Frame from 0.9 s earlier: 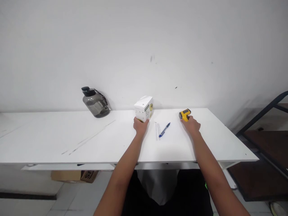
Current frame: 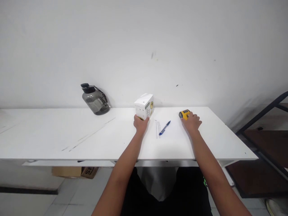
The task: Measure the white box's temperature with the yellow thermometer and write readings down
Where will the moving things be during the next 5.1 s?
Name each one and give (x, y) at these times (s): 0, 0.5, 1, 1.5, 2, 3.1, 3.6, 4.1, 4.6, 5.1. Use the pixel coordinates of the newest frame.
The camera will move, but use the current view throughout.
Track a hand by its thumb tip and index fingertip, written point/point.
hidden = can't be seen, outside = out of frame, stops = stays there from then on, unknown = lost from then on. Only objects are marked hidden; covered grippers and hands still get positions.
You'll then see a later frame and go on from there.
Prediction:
blue pen: (165, 128) (160, 127) (173, 129) (171, 127) stops
right hand: (183, 118)/(189, 114) (167, 125)/(165, 125) (162, 125)/(163, 124) (163, 130)/(163, 132) stops

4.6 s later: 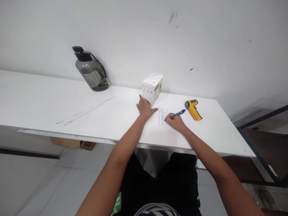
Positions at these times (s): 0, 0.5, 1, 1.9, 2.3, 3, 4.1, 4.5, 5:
blue pen: (176, 115) (176, 115) (176, 114) (178, 115) (177, 115) (177, 116) (176, 117) (176, 117) (170, 118)
right hand: (166, 118)/(166, 120) (167, 118)/(167, 120) (167, 118)/(167, 120) (166, 115)/(166, 117) (166, 114)/(166, 116) (166, 114)/(165, 116) (173, 112)/(173, 108) stops

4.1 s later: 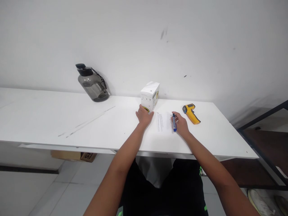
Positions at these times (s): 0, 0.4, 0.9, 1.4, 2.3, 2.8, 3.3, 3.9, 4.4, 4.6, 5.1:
yellow infrared thermometer: (191, 113) (191, 113) (191, 113) (191, 113) (189, 110) (189, 111) (185, 112) (179, 113) (177, 114) stops
blue pen: (174, 122) (174, 122) (168, 123) (163, 120) stops
right hand: (172, 118)/(171, 113) (171, 118)/(171, 114) (172, 120)/(170, 115) (171, 120)/(169, 116) (185, 114)/(186, 111) (188, 115)/(193, 112) unknown

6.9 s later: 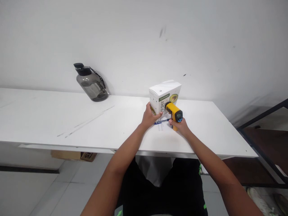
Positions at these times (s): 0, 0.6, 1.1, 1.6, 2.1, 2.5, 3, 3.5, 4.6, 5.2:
white printed carton box: (164, 98) (165, 99) (165, 100) (159, 98) (150, 97) (151, 97) stops
yellow infrared thermometer: (174, 113) (174, 114) (174, 113) (180, 110) (181, 110) (180, 110) (180, 110) stops
left hand: (162, 113)/(153, 102) (163, 113)/(154, 103) (162, 113)/(153, 103) (159, 110)/(149, 101) (153, 107)/(144, 102) (153, 108)/(144, 102) (154, 109)/(144, 102) stops
right hand: (169, 120)/(170, 119) (169, 120)/(170, 118) (168, 120)/(170, 118) (174, 116)/(177, 114) (175, 114)/(178, 111) (174, 114)/(177, 111) stops

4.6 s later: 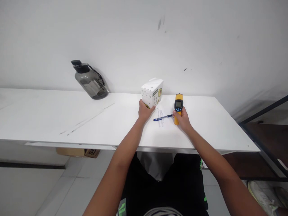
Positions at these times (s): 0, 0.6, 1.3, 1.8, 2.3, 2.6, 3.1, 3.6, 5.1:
yellow infrared thermometer: (178, 106) (178, 106) (178, 106) (178, 106) (178, 106) (184, 102) (190, 108) (191, 111) (191, 111)
blue pen: (163, 118) (163, 118) (163, 118) (163, 118) (163, 118) (163, 118) (163, 118) (162, 117) (175, 118)
left hand: (155, 106)/(145, 100) (156, 107)/(145, 99) (156, 107)/(145, 99) (155, 107)/(145, 100) (155, 106)/(145, 100) (155, 107)/(145, 100) (155, 107)/(145, 100) (158, 112)/(142, 99) (158, 112)/(142, 99)
right hand: (173, 111)/(176, 107) (173, 111)/(176, 107) (173, 111)/(176, 107) (173, 111)/(176, 107) (173, 111)/(175, 107) (177, 108)/(185, 102) (186, 112)/(192, 109) (170, 116)/(168, 113) (166, 120)/(166, 122)

